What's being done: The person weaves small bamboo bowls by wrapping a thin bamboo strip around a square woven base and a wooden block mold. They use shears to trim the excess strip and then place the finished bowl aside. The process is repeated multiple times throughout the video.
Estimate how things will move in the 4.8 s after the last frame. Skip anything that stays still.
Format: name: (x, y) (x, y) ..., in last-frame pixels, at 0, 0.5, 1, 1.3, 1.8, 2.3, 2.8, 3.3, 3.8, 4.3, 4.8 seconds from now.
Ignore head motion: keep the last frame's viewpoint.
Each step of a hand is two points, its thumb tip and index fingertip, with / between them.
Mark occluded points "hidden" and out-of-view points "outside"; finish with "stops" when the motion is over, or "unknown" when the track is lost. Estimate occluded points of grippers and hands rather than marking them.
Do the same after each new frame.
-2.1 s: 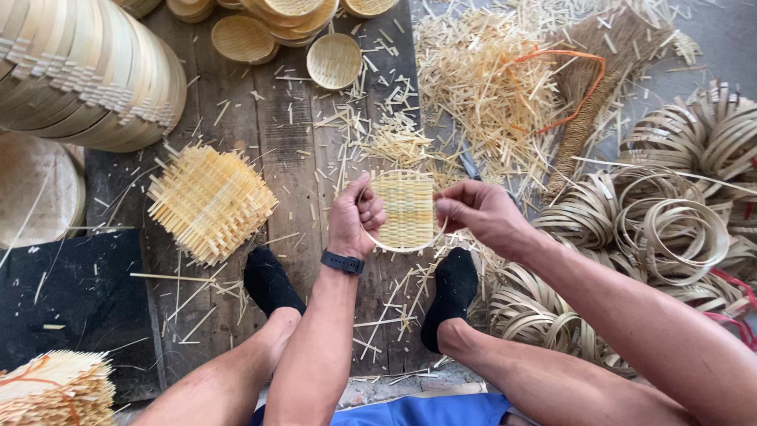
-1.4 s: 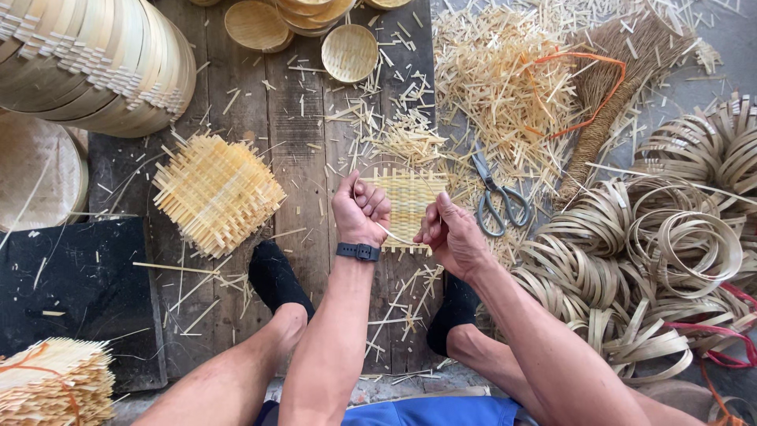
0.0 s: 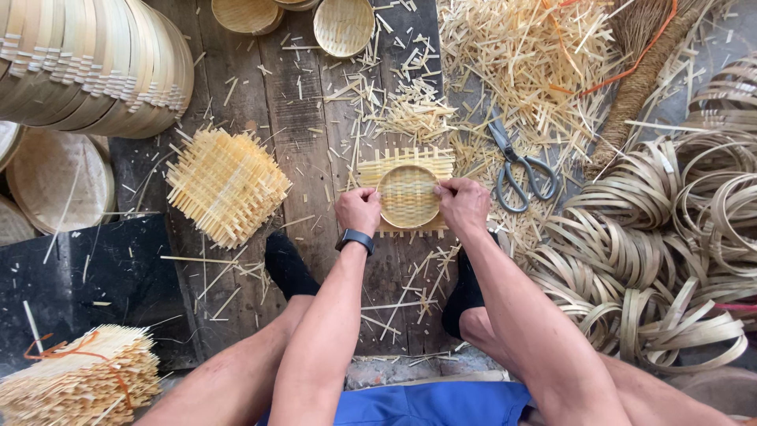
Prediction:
metal shears: (515, 163) (515, 163) (515, 163) (515, 163) (515, 163) (515, 163) (515, 163) (515, 163) (491, 166) (484, 197) (472, 202)
woven bamboo base: (408, 193) (408, 193) (408, 193) (408, 193) (413, 193) (409, 190) (410, 190) (411, 188) (423, 164) (411, 173) (408, 171)
left hand: (376, 193)/(372, 190) (379, 197)/(373, 194) (378, 196)/(374, 193) (378, 201)/(374, 196) (409, 165)/(408, 166) (404, 167)/(403, 172) (384, 175)/(383, 174) (393, 179)/(389, 164) (407, 206)/(402, 168) (395, 206)/(408, 179) (403, 203)/(402, 175)
right hand: (438, 187)/(441, 184) (439, 190)/(445, 183) (438, 194)/(444, 185) (436, 183)/(442, 186) (406, 222)/(407, 234) (426, 174)/(432, 187) (504, 124)/(499, 148) (593, 182)/(598, 185) (495, 200)/(513, 180) (470, 209)/(481, 220) (453, 216)/(465, 228)

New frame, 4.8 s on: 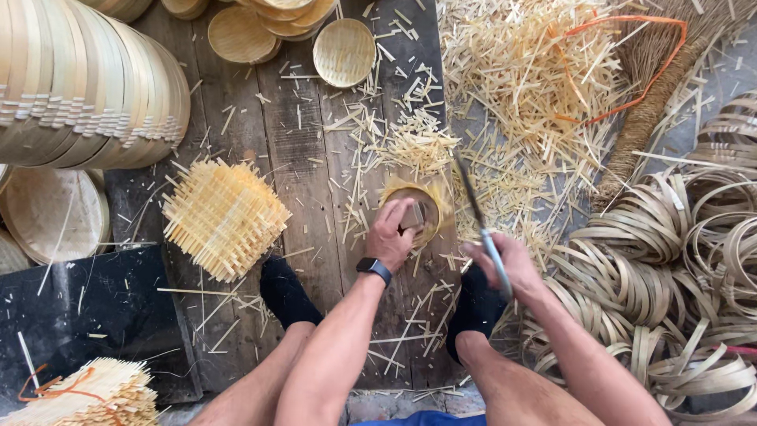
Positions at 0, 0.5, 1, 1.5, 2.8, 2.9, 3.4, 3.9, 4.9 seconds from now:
metal shears: (485, 232) (467, 224) (468, 219) (486, 214) (463, 211) (468, 212) (467, 211) (467, 210) (454, 211)
round wooden mold with block handle: (412, 213) (410, 212) (414, 230) (409, 221) (411, 220) (408, 220) stops
thin bamboo rim ring: (412, 214) (410, 214) (414, 230) (408, 221) (411, 220) (408, 220) stops
woven bamboo base: (414, 209) (410, 209) (414, 230) (408, 220) (408, 212) (406, 213) (409, 216) (408, 217) hidden
left hand: (412, 229)/(411, 201) (425, 223)/(408, 197) (401, 215)/(394, 209) (404, 204)/(377, 182) (411, 239)/(422, 210) (419, 239)/(414, 206) (417, 238)/(409, 209) (424, 237)/(416, 211) (403, 239)/(418, 218)
right hand: (464, 247)/(477, 257) (473, 246)/(502, 245) (478, 234)/(500, 217) (497, 228)/(518, 211) (493, 215)/(501, 213) (496, 219)/(505, 213) (492, 216)/(502, 210) (476, 222)/(501, 204) (472, 224)/(492, 209)

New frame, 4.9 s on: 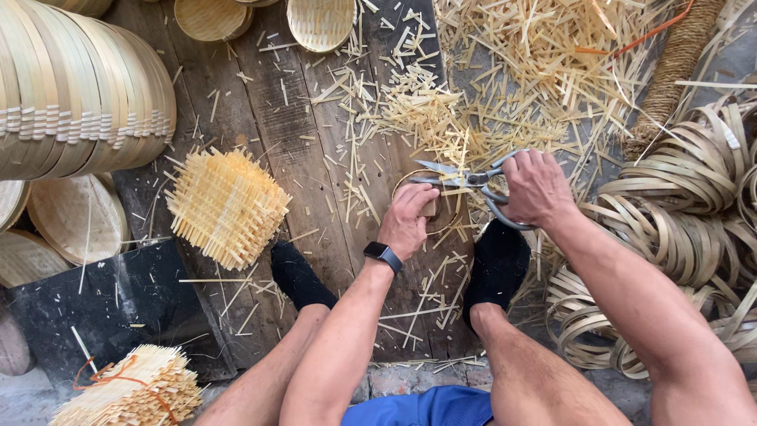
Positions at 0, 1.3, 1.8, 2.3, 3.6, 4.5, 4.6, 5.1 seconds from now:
metal shears: (475, 181) (562, 152) stops
round wooden mold with block handle: (422, 200) (436, 212) (434, 209) (427, 209) (453, 223) (414, 204) (417, 203) hidden
thin bamboo rim ring: (422, 200) (436, 212) (434, 211) (427, 210) hidden hidden hidden hidden
woven bamboo base: hidden hidden hidden hidden (225, 222) (225, 210) (211, 212) (410, 209)
left hand: (420, 216)/(435, 192) (415, 198)/(411, 190) (408, 192)/(409, 188) (409, 218)/(414, 219) (383, 176)/(389, 169) (212, 240)/(211, 243) (198, 232)/(195, 238) (380, 208)/(370, 195)
right hand: (498, 192)/(521, 174) (458, 193)/(463, 193) (463, 202)/(467, 203) (456, 215)/(461, 218) (470, 226)/(463, 228) (451, 209)/(448, 218) (454, 207)/(451, 216) (452, 200)/(458, 191)

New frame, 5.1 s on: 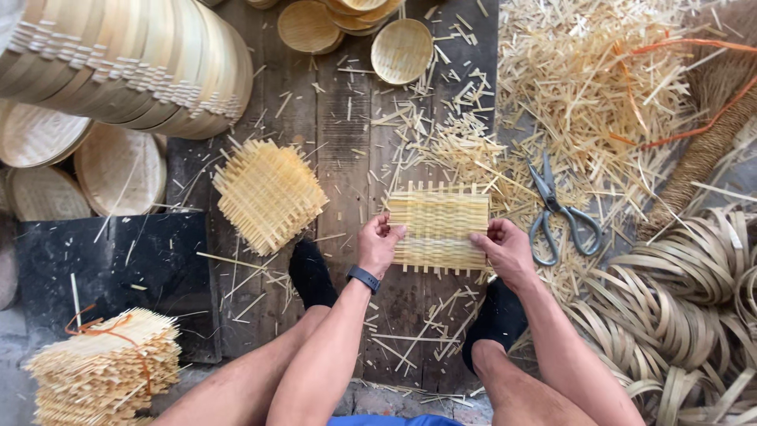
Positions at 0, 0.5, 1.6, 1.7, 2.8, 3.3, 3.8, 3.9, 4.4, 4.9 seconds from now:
woven bamboo base: (439, 228) (444, 228) (480, 243) stops
thin bamboo rim ring: hidden hidden outside outside (534, 384) (517, 353) (490, 293) (490, 290) (493, 298) (496, 286)
left hand: (405, 225)/(397, 212) (415, 232)/(405, 218) (413, 205)/(385, 186) (432, 209)/(405, 186) (494, 238)/(512, 308) (473, 227)/(484, 285) (453, 216)/(450, 240) (452, 218)/(443, 246) (464, 229)/(458, 256) (462, 220)/(453, 239)
right hand: (473, 231)/(478, 226) (476, 234)/(482, 227) outside outside (515, 324)/(527, 315) (490, 304)/(502, 290) (545, 252)/(528, 281) (545, 245)/(545, 285) (521, 247)/(536, 288) (547, 235)/(575, 284)

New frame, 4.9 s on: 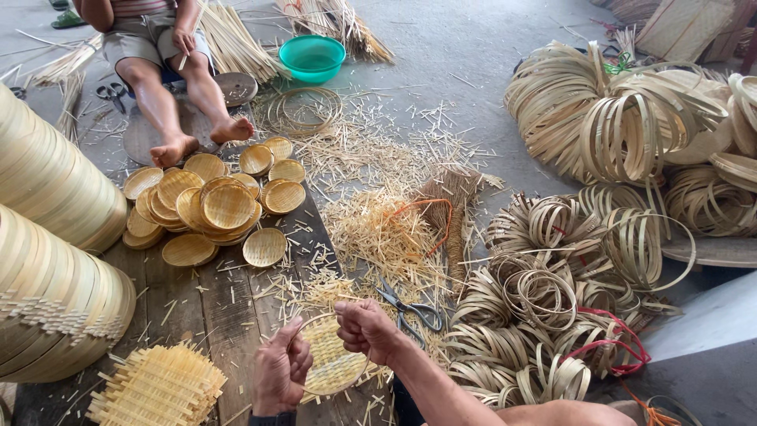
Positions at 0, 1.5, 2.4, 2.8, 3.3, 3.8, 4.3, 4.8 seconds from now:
left hand: (295, 323)/(293, 338) (295, 333)/(302, 338) (308, 369)/(301, 366) (307, 374)/(300, 372) (309, 367)/(304, 370) (308, 368)/(302, 369) (330, 335)/(329, 335) (328, 336)/(327, 342)
right hand: (339, 303)/(366, 325) (347, 331)/(347, 335) (355, 342)/(356, 339) (353, 342)/(353, 340) (354, 344)/(354, 341) (353, 349)/(356, 344) (340, 385)/(339, 399) (346, 334)/(356, 345)

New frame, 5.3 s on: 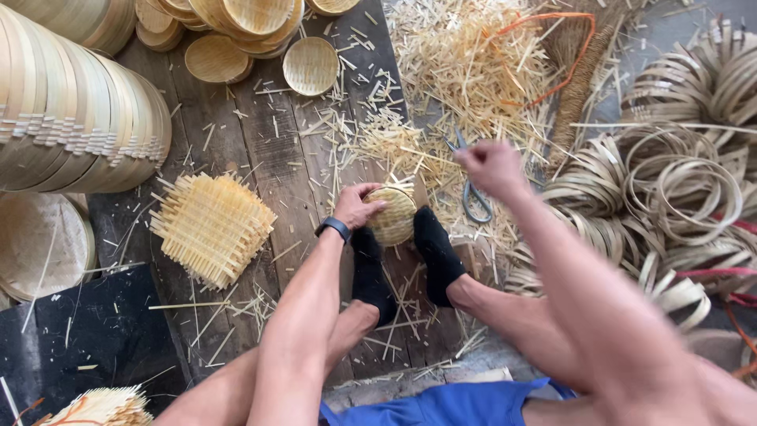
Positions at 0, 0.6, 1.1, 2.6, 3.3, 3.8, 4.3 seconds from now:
metal shears: (472, 189) (472, 189) (467, 199) (444, 186) stops
round wooden mold with block handle: hidden (376, 225) (376, 217) (389, 214) (388, 216) (391, 213) (385, 217)
woven bamboo base: (390, 214) (379, 220) (378, 204) (391, 199) stops
thin bamboo rim ring: (389, 215) (376, 225) (376, 217) (389, 214) (388, 216) (391, 214) (385, 217)
left hand: (388, 201)/(383, 183) (387, 239)/(368, 217) (383, 228)/(378, 195) (393, 226)/(386, 200) (394, 228)/(391, 200) (398, 230)/(392, 199) (396, 226)/(379, 200)
right hand: (457, 157)/(463, 166) (471, 218)/(488, 194) (472, 233)/(483, 227) (460, 209)/(472, 198) (457, 211)/(468, 205) (468, 207)/(474, 202) (461, 210)/(472, 200)

